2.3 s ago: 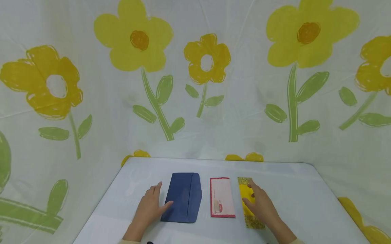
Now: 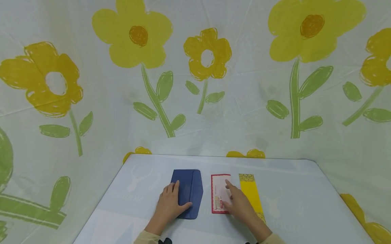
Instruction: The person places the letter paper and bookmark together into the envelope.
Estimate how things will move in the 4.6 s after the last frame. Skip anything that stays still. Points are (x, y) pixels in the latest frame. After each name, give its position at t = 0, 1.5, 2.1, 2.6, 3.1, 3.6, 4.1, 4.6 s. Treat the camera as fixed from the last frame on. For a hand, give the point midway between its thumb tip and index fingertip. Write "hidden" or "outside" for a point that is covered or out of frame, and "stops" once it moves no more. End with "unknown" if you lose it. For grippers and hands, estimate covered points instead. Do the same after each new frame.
left hand: (183, 193) (185, 196) (185, 196) (185, 196) (185, 196) (185, 196) (186, 196) (191, 198)
right hand: (222, 193) (211, 194) (206, 193) (203, 192) (201, 192) stops

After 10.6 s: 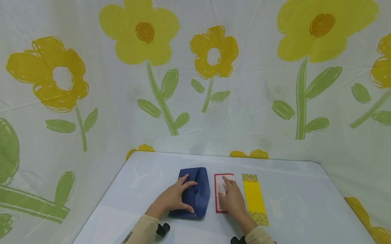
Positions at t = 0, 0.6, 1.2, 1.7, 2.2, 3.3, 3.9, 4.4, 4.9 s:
right hand: (220, 186) (228, 187) (232, 187) (232, 188) (232, 189) (231, 190) (231, 187) (232, 185) (232, 184)

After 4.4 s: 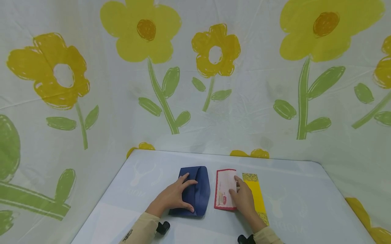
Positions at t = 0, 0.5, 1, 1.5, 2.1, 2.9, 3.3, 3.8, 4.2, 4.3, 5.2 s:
red-bordered letter paper: (225, 189) (226, 188) (226, 187) (226, 185) (224, 183) (221, 184) (219, 184) (216, 185) (215, 186) (215, 186) (212, 187)
right hand: (232, 184) (232, 183) (233, 181) (232, 180) (230, 177) (227, 178) (224, 178) (222, 179) (220, 180) (220, 180) (217, 182)

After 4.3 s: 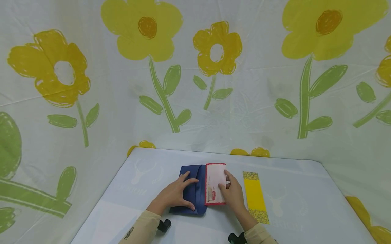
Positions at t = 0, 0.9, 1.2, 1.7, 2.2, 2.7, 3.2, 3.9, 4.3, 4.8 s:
red-bordered letter paper: (216, 184) (213, 186) (211, 187) (210, 188) (207, 189) (206, 190) (205, 189) stops
right hand: (221, 178) (217, 180) (217, 181) (215, 182) (212, 183) (211, 184) (210, 184) (208, 185) stops

